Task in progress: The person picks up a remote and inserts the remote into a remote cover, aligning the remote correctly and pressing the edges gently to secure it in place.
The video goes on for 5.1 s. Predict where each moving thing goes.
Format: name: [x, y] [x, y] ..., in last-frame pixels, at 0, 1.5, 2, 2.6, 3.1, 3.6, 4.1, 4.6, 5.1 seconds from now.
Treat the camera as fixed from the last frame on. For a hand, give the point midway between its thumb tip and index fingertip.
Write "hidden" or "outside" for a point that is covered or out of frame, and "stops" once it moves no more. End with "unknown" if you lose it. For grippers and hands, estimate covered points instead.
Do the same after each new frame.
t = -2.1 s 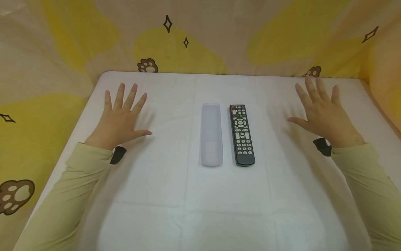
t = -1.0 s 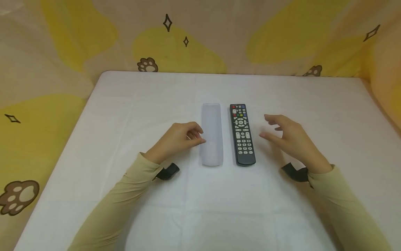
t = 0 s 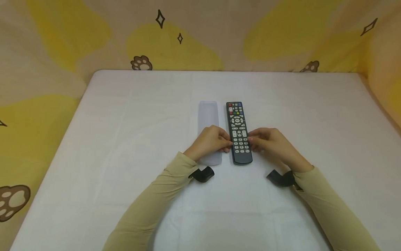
black remote control: [239, 132] [242, 130] [245, 128] [245, 128] [245, 126] [245, 126] [245, 125] [249, 123] [251, 123]
left hand: [229, 144] [233, 142] [236, 141] [237, 142] [238, 140] [240, 146] [242, 146] [244, 139] [247, 141]
right hand: [246, 138] [250, 138] [253, 136] [252, 135] [252, 133] [251, 133] [248, 137] [251, 130] [249, 133]

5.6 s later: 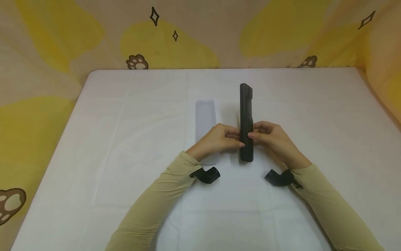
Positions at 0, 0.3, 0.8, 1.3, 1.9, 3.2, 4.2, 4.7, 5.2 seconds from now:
black remote control: [246, 123] [245, 125] [243, 127] [242, 128] stops
left hand: [242, 141] [243, 142] [237, 139] [235, 139] [235, 138] [234, 135] [193, 134] [194, 136] [198, 138]
right hand: [245, 132] [245, 133] [246, 134] [246, 135] [245, 135] [247, 134] [219, 135] [214, 137] [216, 135]

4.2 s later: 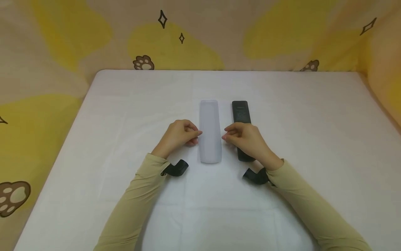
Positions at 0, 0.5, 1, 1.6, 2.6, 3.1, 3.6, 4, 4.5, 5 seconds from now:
translucent silicone remote cover: [210, 131] [210, 131] [213, 132] [216, 134] [212, 137] [215, 135] [217, 133] [219, 134] [214, 135] [212, 133]
left hand: [197, 134] [199, 136] [203, 138] [206, 140] [210, 137] [208, 134] [209, 134] [209, 135] [213, 132] [213, 134]
right hand: [223, 135] [218, 137] [220, 135] [222, 137] [214, 141] [221, 136] [223, 133] stops

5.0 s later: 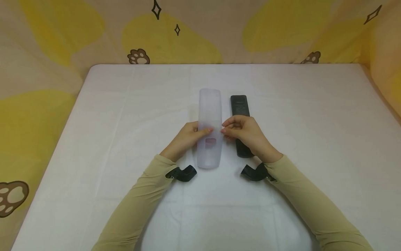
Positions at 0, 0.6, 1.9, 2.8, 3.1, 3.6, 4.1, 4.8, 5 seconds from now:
black remote control: [242, 125] [242, 125] [241, 126] [243, 123] [240, 124] [236, 127] [229, 134] [226, 139] [226, 139]
translucent silicone remote cover: [210, 129] [205, 127] [204, 124] [199, 119] [195, 114] [189, 110] [186, 108] [183, 105] [183, 105]
left hand: [210, 130] [206, 127] [206, 125] [201, 119] [198, 115] [192, 110] [191, 108] stops
right hand: [221, 129] [245, 126] [243, 129] [242, 128] [240, 129] [237, 132] [232, 140] [230, 142] [230, 143]

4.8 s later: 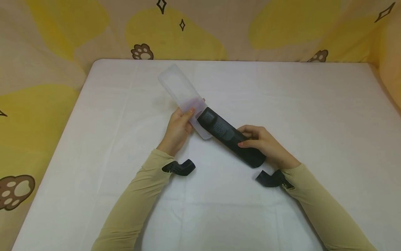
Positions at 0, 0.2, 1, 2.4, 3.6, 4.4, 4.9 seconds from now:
black remote control: [231, 137] [230, 137] [230, 142] [226, 137] [223, 136] stops
translucent silicone remote cover: [187, 102] [187, 102] [193, 99] [192, 98] [196, 101] [192, 104] [193, 104]
left hand: [193, 104] [193, 104] [197, 104] [198, 103] [203, 106] stops
right hand: [234, 141] [234, 141] [232, 145] [226, 141] stops

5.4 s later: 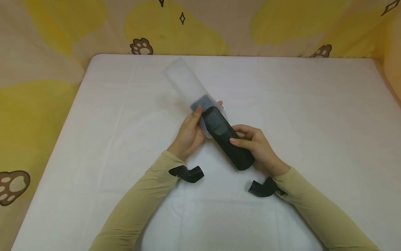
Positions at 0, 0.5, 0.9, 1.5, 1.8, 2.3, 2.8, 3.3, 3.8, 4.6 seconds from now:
left hand: [206, 103] [206, 103] [202, 105] [203, 108] [203, 108] [204, 108] [206, 111] [206, 112] stops

